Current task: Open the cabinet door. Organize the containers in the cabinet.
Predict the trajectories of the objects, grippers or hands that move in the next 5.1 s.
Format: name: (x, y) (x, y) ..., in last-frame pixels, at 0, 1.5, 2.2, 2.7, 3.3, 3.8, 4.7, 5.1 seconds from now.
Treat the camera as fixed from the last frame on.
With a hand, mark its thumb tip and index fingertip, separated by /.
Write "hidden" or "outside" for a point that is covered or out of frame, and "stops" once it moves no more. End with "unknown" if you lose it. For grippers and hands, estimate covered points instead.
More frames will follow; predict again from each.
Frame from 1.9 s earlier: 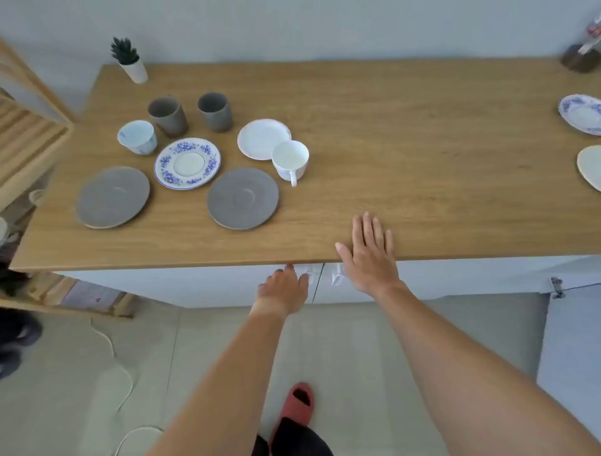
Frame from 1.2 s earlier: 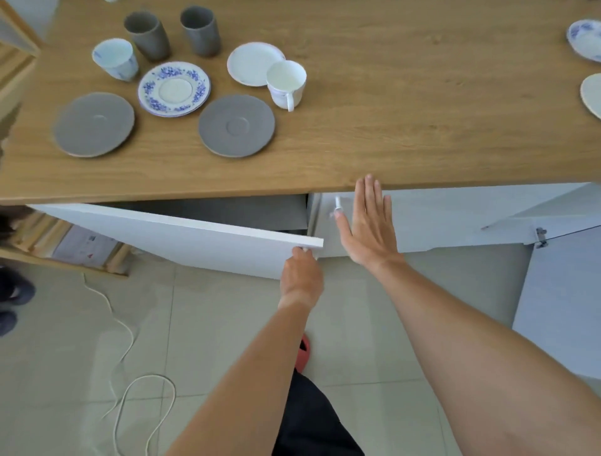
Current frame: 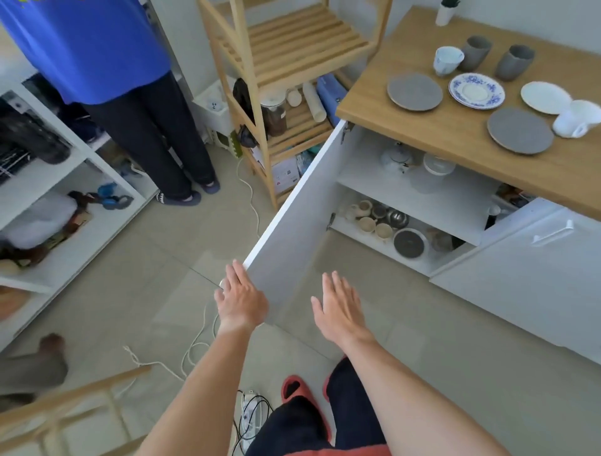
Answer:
white cabinet door: (293, 221) (321, 215) stops
small teapot with bamboo handle: (398, 158) (398, 158) (385, 143) (378, 137) (378, 137) (378, 137) hidden hidden
clear container with white lid: (434, 171) (434, 171) (416, 165) (387, 158) (377, 148) (377, 144) (375, 136) (375, 136)
clear container with white lid: hidden hidden (428, 146) (428, 146) (428, 146) (429, 150) (384, 163) (363, 155)
left hand: (253, 293)/(232, 262) (388, 178)/(396, 157) (382, 158)/(393, 147) (360, 157)/(370, 134) (376, 160)/(380, 144) (373, 151)/(378, 136) (368, 149)/(369, 141) (370, 158)/(369, 149)
right hand: (316, 294)/(328, 271) (414, 177)/(439, 157) (406, 171)/(426, 157) (383, 169)/(398, 152) (401, 161)/(402, 136) (469, 181)/(491, 166) (388, 176)/(390, 164) (376, 171)/(374, 152)

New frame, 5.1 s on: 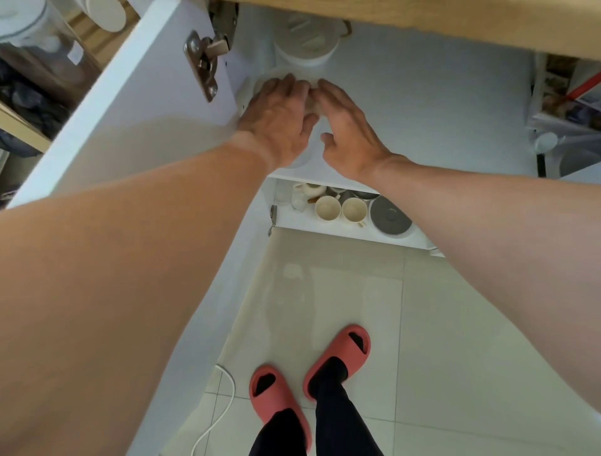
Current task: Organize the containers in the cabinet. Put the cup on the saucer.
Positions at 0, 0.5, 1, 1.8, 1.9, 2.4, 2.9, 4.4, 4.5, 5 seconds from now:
clear container with white lid: (291, 108) (300, 100) (297, 67) hidden hidden hidden hidden hidden hidden hidden
left hand: (311, 112)/(302, 89) (308, 118)/(303, 91) (302, 154)/(307, 141) outside outside outside outside outside outside outside
right hand: (332, 140)/(315, 92) (339, 145)/(356, 110) (419, 207)/(413, 177) outside outside outside outside outside outside outside

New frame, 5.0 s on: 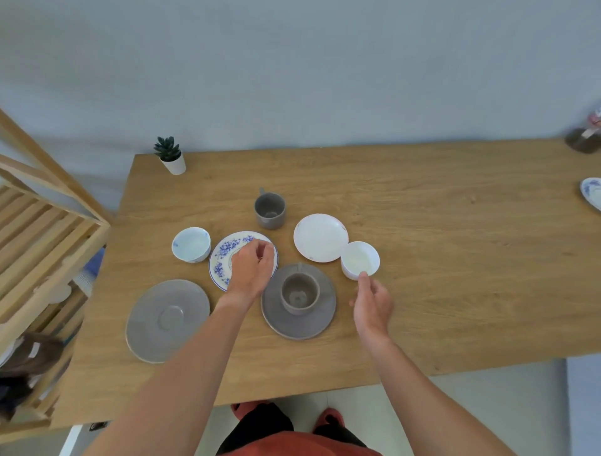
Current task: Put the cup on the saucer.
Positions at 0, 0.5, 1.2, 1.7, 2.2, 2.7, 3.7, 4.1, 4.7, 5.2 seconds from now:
gray cup: (269, 210) (269, 210) (269, 210) (273, 206) (268, 202) (176, 268) (146, 289) stops
white teacup: (360, 260) (340, 226) (328, 223) stops
pale blue patterned cup: (192, 244) (192, 244) (192, 244) (192, 244) (192, 244) (192, 244) (192, 244) (196, 241) (212, 228) (237, 230)
blue floral saucer: (239, 260) (239, 260) (239, 260) (239, 260) (239, 260) (239, 260) (239, 260) (239, 260) (243, 248) (242, 242)
left hand: (268, 246)/(273, 254) (293, 244)/(291, 244) (303, 241)/(302, 237) (246, 253)/(251, 252) (149, 302)/(137, 295) (134, 298)/(129, 302) (111, 282)/(118, 289) (195, 244)/(180, 217) (216, 245)/(204, 208) (233, 246)/(223, 208)
right hand: (363, 272)/(359, 294) (352, 242)/(340, 254) (346, 230)/(344, 245) (267, 213)/(285, 188) (245, 215)/(270, 193) (158, 298)/(164, 253) (164, 278)/(169, 250) (224, 293)/(252, 239) (235, 278)/(265, 223) (234, 265)/(252, 228)

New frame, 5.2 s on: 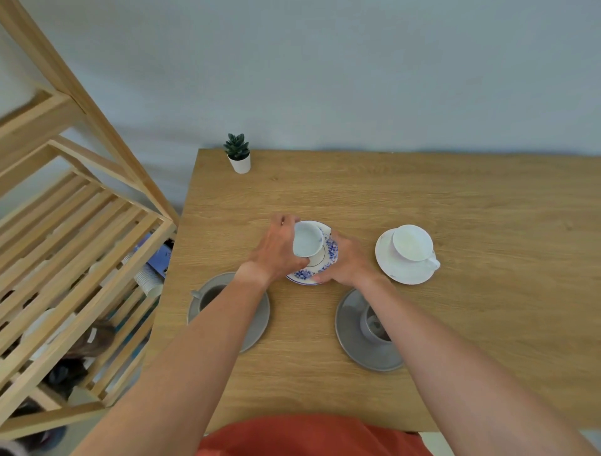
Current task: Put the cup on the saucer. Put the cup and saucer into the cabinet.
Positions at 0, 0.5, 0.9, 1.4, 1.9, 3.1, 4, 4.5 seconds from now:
pale blue patterned cup: (306, 241) (310, 244) (320, 222) (366, 262) outside (305, 381) (298, 316) (298, 316)
blue floral saucer: (312, 255) (312, 253) (324, 234) (369, 278) outside (306, 388) (298, 321) (298, 321)
left hand: (307, 261)/(296, 218) (299, 234)/(300, 235) (308, 208)/(300, 230) (344, 244)/(339, 282) (335, 452)/outside (279, 396)/(280, 383) (281, 325)/(283, 329) (279, 409)/(276, 389)
right hand: (308, 282)/(324, 241) (337, 260)/(335, 253) (353, 243)/(351, 235) (400, 286)/(394, 274) outside/(411, 455) (328, 392)/(329, 384) (327, 326)/(324, 326) (322, 411)/(328, 392)

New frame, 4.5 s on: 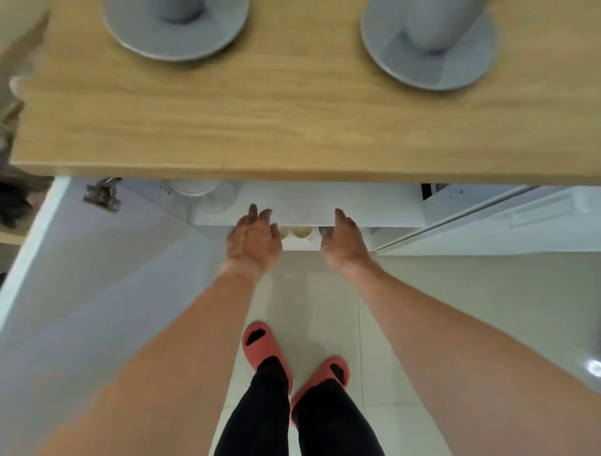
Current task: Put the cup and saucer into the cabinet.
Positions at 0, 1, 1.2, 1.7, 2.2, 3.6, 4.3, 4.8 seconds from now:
gray cup: (441, 21) (441, 21) (441, 21) (439, 12) (436, 130) (292, 206) (291, 181) (290, 176)
gray saucer: (429, 39) (429, 39) (432, 31) (426, 52) (422, 165) (293, 217) (292, 192) (292, 191)
left hand: (272, 225)/(267, 210) (379, 88)/(361, 66) (390, 36)/(369, 17) (405, 54)/outside (401, 188)/(359, 122) (279, 229)/(262, 205) (281, 205)/(265, 182) (266, 209)/(259, 194)
right hand: (327, 230)/(335, 215) (489, 93)/(507, 63) (459, 45)/(490, 42) (442, 79)/(464, 68) (456, 189)/(485, 163) (304, 230)/(320, 215) (299, 202)/(320, 186) (318, 221)/(328, 203)

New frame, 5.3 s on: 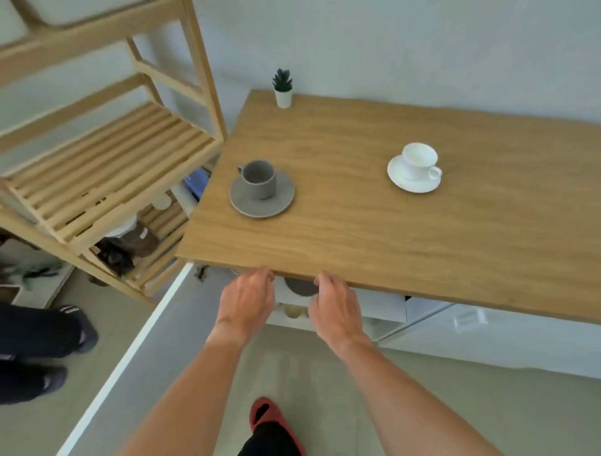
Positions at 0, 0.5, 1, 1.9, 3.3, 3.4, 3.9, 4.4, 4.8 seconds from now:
gray cup: (258, 179) (258, 179) (262, 181) (322, 299) (358, 283) (359, 280) (360, 264) (360, 248) hidden
gray saucer: (262, 193) (262, 193) (264, 195) (321, 313) (356, 292) (356, 288) (357, 272) (359, 256) hidden
left hand: (266, 277)/(268, 279) (232, 206)/(229, 196) (244, 199)/(236, 188) (291, 317)/(283, 302) (339, 288)/(332, 281) (340, 286)/(332, 279) unknown
right hand: (322, 293)/(315, 284) (299, 206)/(306, 190) (277, 203)/(292, 192) (340, 322)/(358, 306) (364, 300)/(375, 292) (363, 296)/(374, 288) unknown

